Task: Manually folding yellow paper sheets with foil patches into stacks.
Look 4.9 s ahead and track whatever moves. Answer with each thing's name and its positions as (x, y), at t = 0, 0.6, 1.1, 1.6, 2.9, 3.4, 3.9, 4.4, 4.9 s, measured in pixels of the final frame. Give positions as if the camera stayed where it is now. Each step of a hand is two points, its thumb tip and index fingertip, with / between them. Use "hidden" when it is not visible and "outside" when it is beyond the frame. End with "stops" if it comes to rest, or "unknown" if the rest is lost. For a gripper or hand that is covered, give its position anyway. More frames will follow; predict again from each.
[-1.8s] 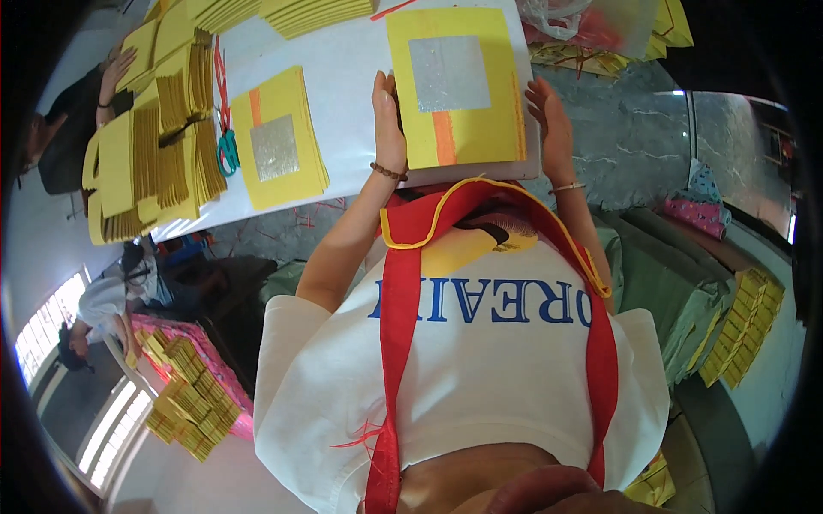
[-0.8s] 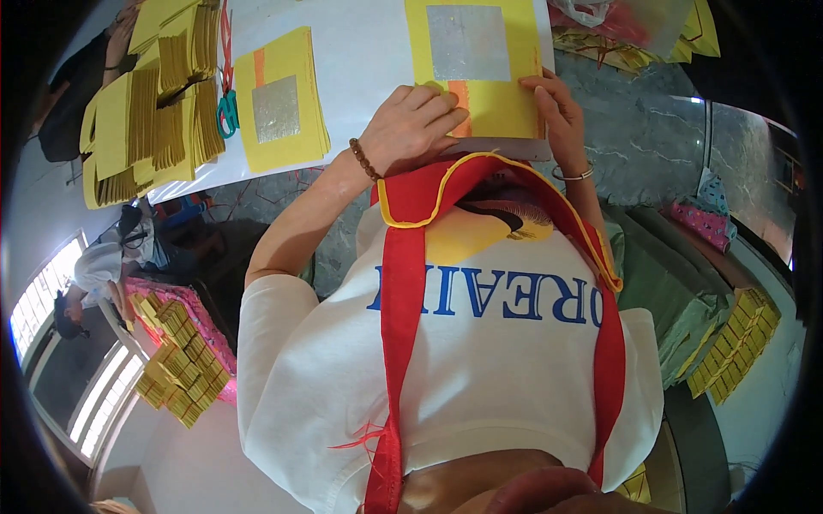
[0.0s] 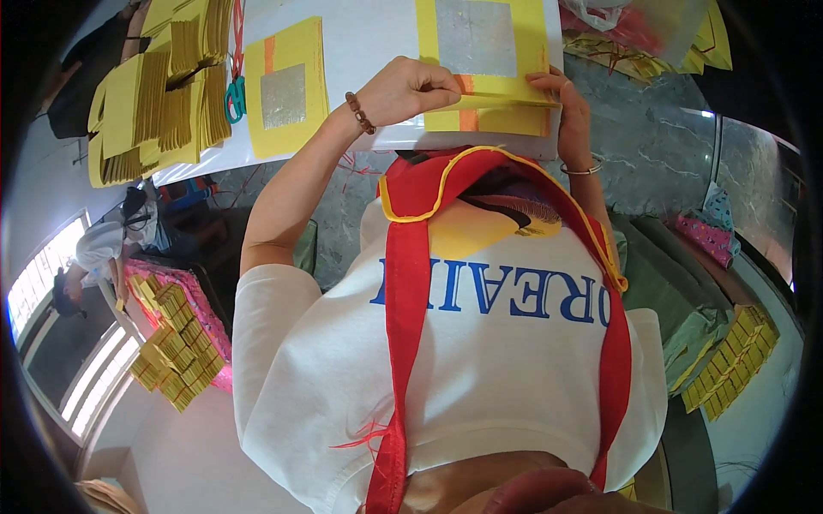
yellow foil-patched paper sheets: (481, 46) (481, 47) (481, 48) (481, 49) (485, 44) (482, 49) (478, 77) (478, 64) (477, 66)
left hand: (452, 99)/(454, 99) (450, 90)/(452, 95) (451, 87)/(452, 94) (454, 95)/(458, 98) (455, 90)/(460, 77) (429, 79)/(460, 61) (435, 114)/(445, 95) (433, 72)/(434, 68) (436, 70)/(420, 56)
right hand: (565, 84)/(532, 83) (533, 108)/(531, 83) (527, 109)/(530, 82) (530, 108)/(531, 82) (533, 94)/(532, 72) (532, 96)/(537, 73) (522, 126)/(517, 107) (522, 86)/(531, 59) (517, 87)/(523, 63)

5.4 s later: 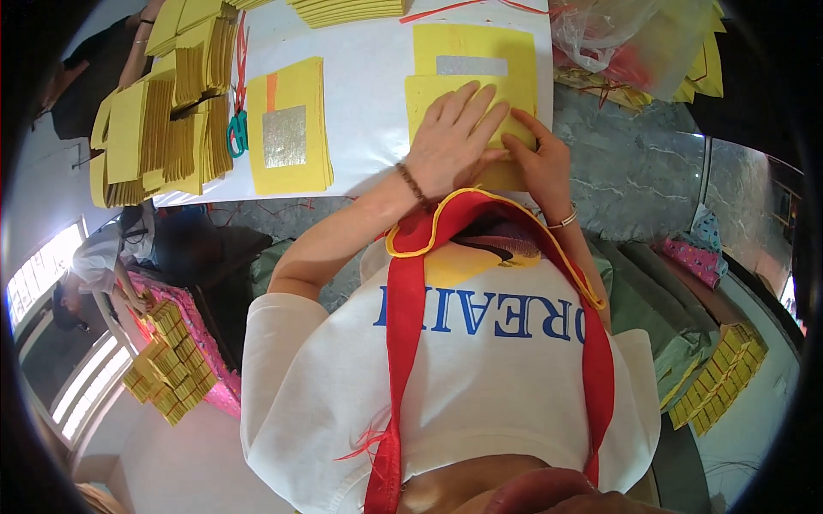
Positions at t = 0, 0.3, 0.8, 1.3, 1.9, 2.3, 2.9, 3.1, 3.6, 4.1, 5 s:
yellow foil-patched paper sheets: (471, 116) (469, 116) (468, 112) (470, 116) outside outside outside outside outside hidden hidden
yellow foil-patched paper sheets: (475, 53) (475, 53) (475, 53) (475, 53) (475, 53) (475, 53) (475, 53) (475, 53) (475, 53) (475, 53) (481, 108)
left hand: (495, 148)/(501, 108) (496, 154)/(501, 108) (482, 167)/(496, 120) (479, 150)/(497, 119) outside outside (342, 13)/outside (338, 6)/outside (381, 62)/(400, 19) (416, 102)/(411, 78) (453, 181)/(463, 169)
right hand: (506, 137)/(512, 112) (505, 144)/(520, 113) (475, 187)/(489, 140) (547, 150)/(550, 104) (548, 148)/(548, 133) (548, 144)/(546, 131) (542, 139)/(541, 130) (544, 137)/(543, 126) (558, 135)/(558, 118) (552, 114)/(534, 91) (554, 131)/(524, 132)

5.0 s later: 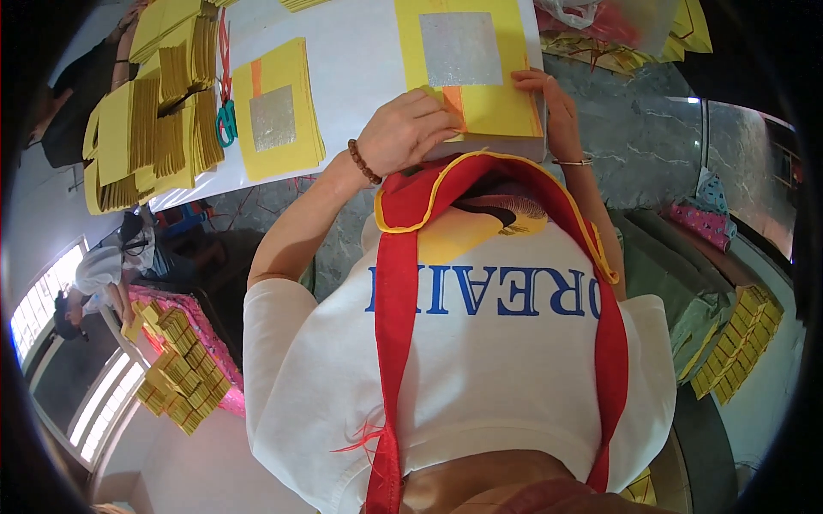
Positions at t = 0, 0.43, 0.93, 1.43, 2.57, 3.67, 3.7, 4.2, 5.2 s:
left hand: (448, 138)/(457, 124) (447, 119)/(445, 112) (437, 97)/(437, 100) (413, 93)/(434, 69) (423, 66)/(413, 81) (491, 95)/(490, 56) (491, 96)/(489, 56) (490, 105)/(492, 65) (467, 110)/(480, 85)
right hand: (546, 81)/(517, 86) (544, 79)/(516, 81) (532, 88)/(517, 80) (517, 91)/(519, 73) (508, 83)/(514, 55) stops

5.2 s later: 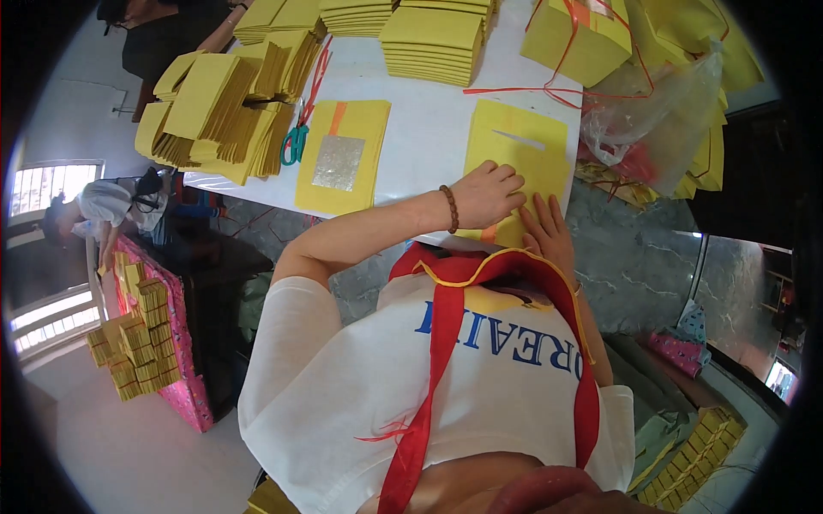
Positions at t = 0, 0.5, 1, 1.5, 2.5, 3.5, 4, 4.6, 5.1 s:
yellow foil-patched paper sheets: (514, 173) (518, 173) (428, 99) (428, 119) (421, 115) stops
thin stack of yellow foil-patched paper: (341, 157) (341, 157) (341, 157) (341, 157) (342, 160) (335, 161) (319, 143) (501, 161) (514, 172)
left hand: (501, 218)/(518, 200) (508, 200)/(528, 182) (407, 122)/(420, 100) (423, 146)/(437, 125) (330, 159)/(298, 149) (304, 165)/(299, 143) (276, 158)/(282, 143) (443, 143)/(478, 102) (441, 165)/(459, 83)
right hand: (526, 235)/(524, 209) (580, 219)/(564, 200) (574, 223)/(560, 212) (567, 220)/(552, 213) (570, 209)/(556, 203) (560, 209)/(555, 203) (561, 210)/(556, 202) (584, 177)/(636, 138) (577, 189)/(592, 164)

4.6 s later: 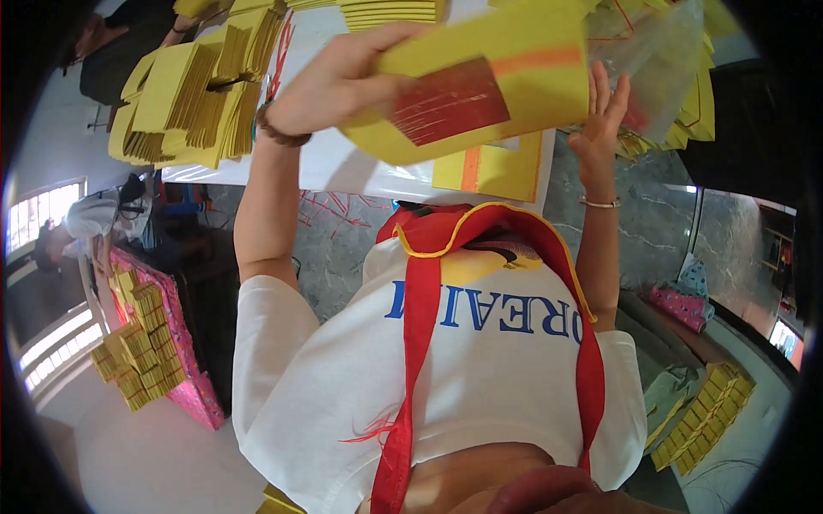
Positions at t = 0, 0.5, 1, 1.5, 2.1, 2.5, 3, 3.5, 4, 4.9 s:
thin stack of yellow foil-patched paper: (463, 90) (488, 108) (494, 95) (495, 112) (505, 64) (549, 18) (512, 42) stops
left hand: (400, 84)/(434, 39) (406, 111)/(414, 26) (438, 98)/(437, 62) (424, 111)/(430, 96) (435, 77)/(439, 68) (494, 18)/(495, 6) (470, 45)/(452, 15) (471, 37)/(448, 8) (477, 33)/(456, 14) (428, 113)/(431, 97)
right hand: (563, 110)/(614, 68) (558, 128)/(571, 101) (553, 115)/(572, 84) (547, 136)/(559, 108) (552, 100)/(552, 85) (577, 56)/(579, 48) (551, 72)/(555, 67) (555, 60)/(554, 58) (576, 64)/(553, 59) (551, 133)/(539, 111)

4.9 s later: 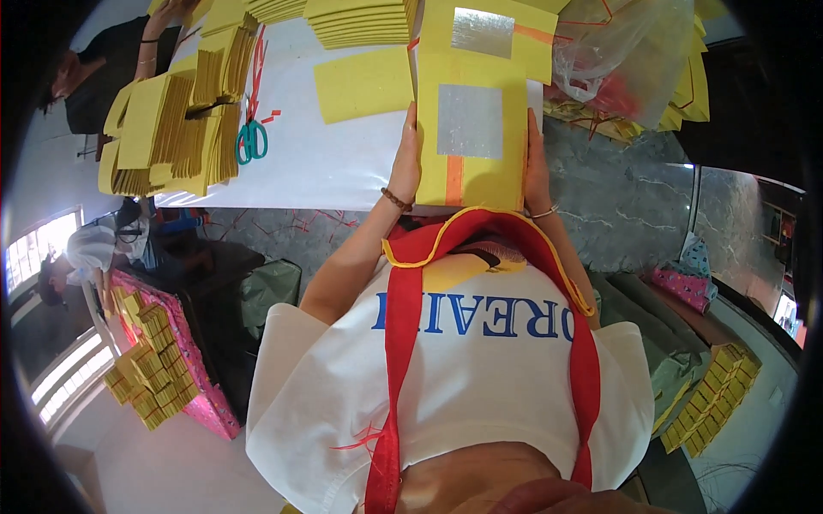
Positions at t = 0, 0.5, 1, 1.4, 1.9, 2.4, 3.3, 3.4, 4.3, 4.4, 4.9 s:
left hand: (408, 123)/(412, 104) (395, 125)/(401, 94) (367, 111)/(371, 91) (369, 108)/(377, 88) (366, 110)/(375, 89) (412, 115)/(418, 99) (439, 193)/(443, 180) (440, 186)/(439, 177) (433, 193)/(440, 184) (432, 195)/(441, 187) (424, 193)/(438, 184)
right hand: (539, 133)/(525, 110) (549, 134)/(528, 111) (550, 135)/(526, 113) (549, 132)/(525, 113) (550, 133)/(528, 112) (550, 141)/(525, 116) (525, 170)/(502, 163) (537, 166)/(503, 162) (538, 160)/(512, 135) (537, 159)/(512, 134) (501, 198)/(499, 175)

